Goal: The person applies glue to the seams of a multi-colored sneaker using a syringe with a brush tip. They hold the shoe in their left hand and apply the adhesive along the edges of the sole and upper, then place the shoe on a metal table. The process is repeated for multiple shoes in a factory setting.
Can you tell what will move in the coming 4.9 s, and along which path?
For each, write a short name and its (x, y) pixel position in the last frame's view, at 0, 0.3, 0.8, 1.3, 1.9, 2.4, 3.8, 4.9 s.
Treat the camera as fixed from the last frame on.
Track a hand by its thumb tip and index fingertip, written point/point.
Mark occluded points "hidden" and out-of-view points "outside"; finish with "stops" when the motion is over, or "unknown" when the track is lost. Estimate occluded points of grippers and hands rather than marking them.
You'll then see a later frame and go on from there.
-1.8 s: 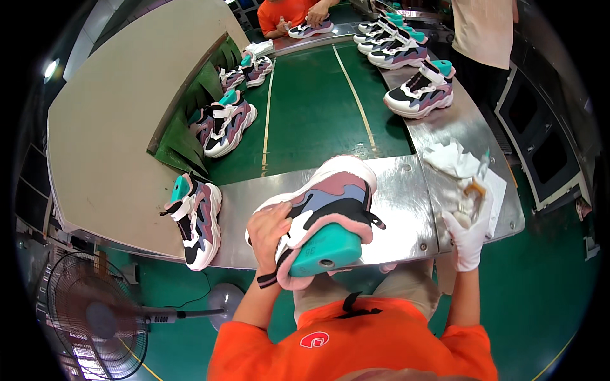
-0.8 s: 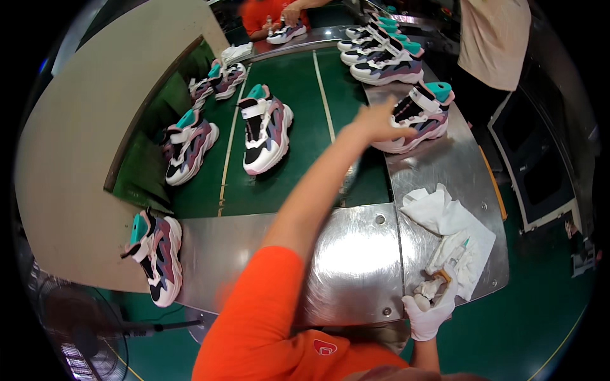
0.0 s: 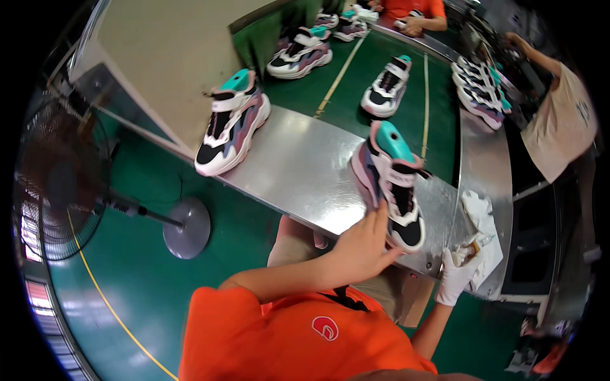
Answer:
multi-colored sneaker with teal last: (386, 89) (386, 89) (382, 84) (391, 87) (392, 99) stops
multi-colored sneaker with teal last: (391, 186) (395, 189) (395, 189) (395, 189) (398, 199) (384, 203) (379, 203) (378, 206)
glue syringe with teal tip: (474, 247) (488, 191) (401, 76) (404, 81) (493, 240) (474, 255) (416, 201) (423, 193)
left hand: (400, 250)/(382, 198) (363, 210)/(364, 199) (356, 111)/(361, 100) (359, 120)/(371, 103) (383, 203)/(428, 169) (358, 209)/(381, 182) (387, 234)/(390, 223) (386, 231)/(387, 224)
right hand: (444, 251)/(475, 242) (469, 200)/(485, 185) (381, 109)/(392, 89) (392, 120)/(398, 91) (462, 258)/(485, 237) (441, 272)/(463, 256) (494, 224)/(430, 208) (503, 217)/(430, 205)

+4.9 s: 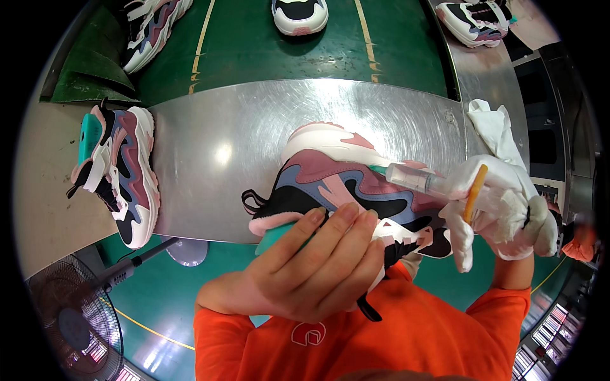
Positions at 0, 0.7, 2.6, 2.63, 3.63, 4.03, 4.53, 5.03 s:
multi-colored sneaker with teal last: (343, 195) (348, 193) (348, 211) (349, 211) (357, 203) (356, 198) (363, 189) (374, 173)
glue syringe with teal tip: (416, 179) (443, 190) (479, 222) (479, 222) (486, 241) (489, 248) (477, 242) (449, 221)
left hand: (365, 264)/(364, 243) (364, 277)/(364, 238) (354, 259)/(358, 250) (355, 259)/(359, 251) (381, 262)/(373, 258) (373, 259)/(378, 256) (372, 252)/(396, 228) (381, 219)/(394, 164)
right hand: (559, 264)/(432, 184) (575, 248)/(481, 181) (530, 269)/(488, 232) (528, 269)/(485, 231) (516, 296)/(477, 242) (512, 312)/(477, 247) (463, 334)/(472, 254) (427, 307)/(448, 262)

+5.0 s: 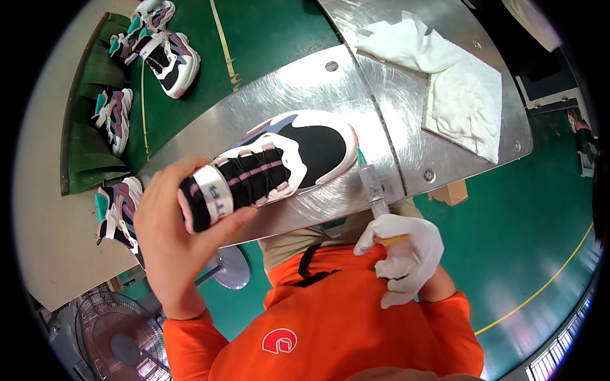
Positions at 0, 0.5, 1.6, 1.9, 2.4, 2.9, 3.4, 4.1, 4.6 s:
multi-colored sneaker with teal last: (269, 167) hidden (270, 202) (270, 198) (275, 187) (277, 187) (281, 189) (283, 192) (286, 187)
glue syringe with teal tip: (373, 188) (367, 193) (413, 128) (396, 117) (426, 176) (407, 183) (413, 191) (437, 204) (427, 124)
right hand: (375, 302)/(375, 243) (360, 287)/(359, 239) (359, 244)/(390, 166) (370, 232)/(392, 156) (496, 268)/(443, 185) (479, 289)/(425, 206) (467, 307)/(433, 215) (503, 300)/(453, 210) (383, 245)/(416, 161)

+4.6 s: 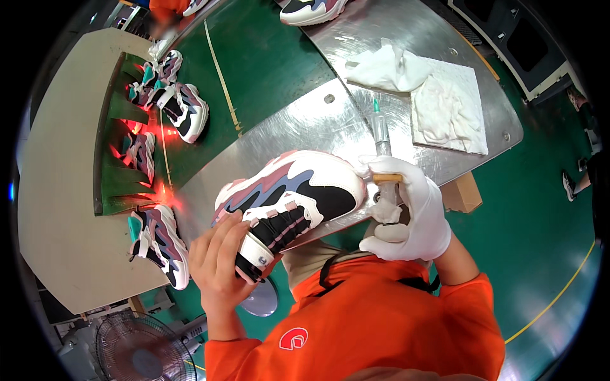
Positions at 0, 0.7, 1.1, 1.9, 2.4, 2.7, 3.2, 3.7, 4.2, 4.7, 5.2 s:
multi-colored sneaker with teal last: (283, 202) (280, 201) (281, 198) (295, 215) (301, 215) (306, 213) (304, 194) (291, 198) (299, 200) (302, 217) (308, 211)
glue syringe with teal tip: (381, 135) (372, 123) (371, 128) (400, 206) (406, 204) (418, 200) (405, 121) (450, 98) (445, 70) (447, 98) (449, 112)
left hand: (271, 248)/(243, 222) (264, 249)/(239, 217) (264, 247)/(238, 213) (286, 262)/(267, 248) (292, 267)/(274, 250) (300, 269)/(278, 248) (292, 255)/(265, 222) (271, 255)/(242, 216) (287, 258)/(260, 223) (297, 266)/(270, 249) (302, 262)/(275, 242)
right hand: (363, 240)/(375, 166) (359, 220)/(369, 159) (365, 219)/(364, 171) (443, 320)/(457, 291) (441, 317)/(461, 289) (445, 301)/(466, 262) (382, 227)/(392, 158) (393, 176)/(429, 117) (402, 135)/(408, 89) (413, 200)/(444, 114) (398, 224)/(440, 141)

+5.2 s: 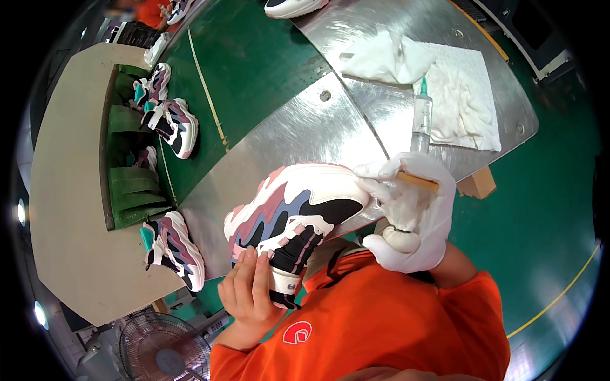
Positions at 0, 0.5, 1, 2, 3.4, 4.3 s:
multi-colored sneaker with teal last: (291, 221) (291, 197) (282, 190) (231, 235) (225, 215) (271, 214)
glue syringe with teal tip: (421, 120) (461, 109) (452, 119) (188, 192) (201, 170) (281, 181)
left hand: (290, 266)/(261, 253) (275, 249)/(246, 212) (356, 164)/(356, 143) (175, 191)/(185, 137) (163, 186)/(177, 146) (175, 175)/(196, 144)
right hand: (369, 237)/(407, 156) (417, 204)/(455, 125) (421, 207)/(447, 136) outside/(243, 178) (270, 309)/(241, 145) (432, 272)/(313, 187)

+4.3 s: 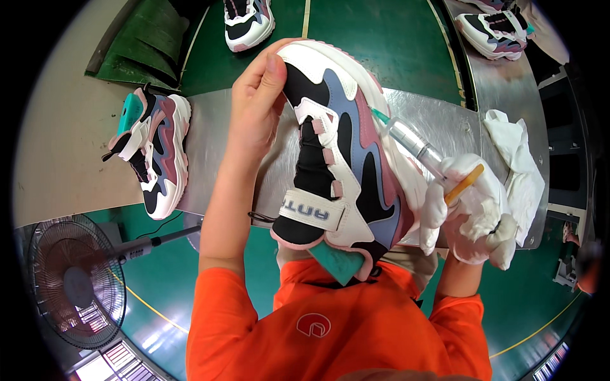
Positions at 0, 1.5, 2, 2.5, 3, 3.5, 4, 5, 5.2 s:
multi-colored sneaker with teal last: (343, 162) (335, 164) (318, 158) (312, 150) (294, 160) (296, 187) (311, 190) (347, 211) (357, 213)
glue syringe with teal tip: (414, 145) (436, 221) (443, 212) (443, 212) (440, 214) (438, 213) (439, 214) (445, 232) (438, 231)
left hand: (274, 52)/(305, 44) (268, 53)/(294, 49) (260, 56)/(275, 74) (264, 60)/(280, 83) (242, 164)/(237, 123) (238, 221)/(244, 207) (255, 236)/(266, 222) (327, 293)/(326, 258) (338, 295)/(340, 268)
right hand: (506, 262)/(433, 167) (498, 315)/(452, 226) (496, 296)/(453, 223) (477, 296)/(442, 220) (471, 316)/(445, 228) (463, 319)/(438, 230) (455, 304)/(432, 229) (462, 297)/(438, 230) (446, 307)/(440, 237)

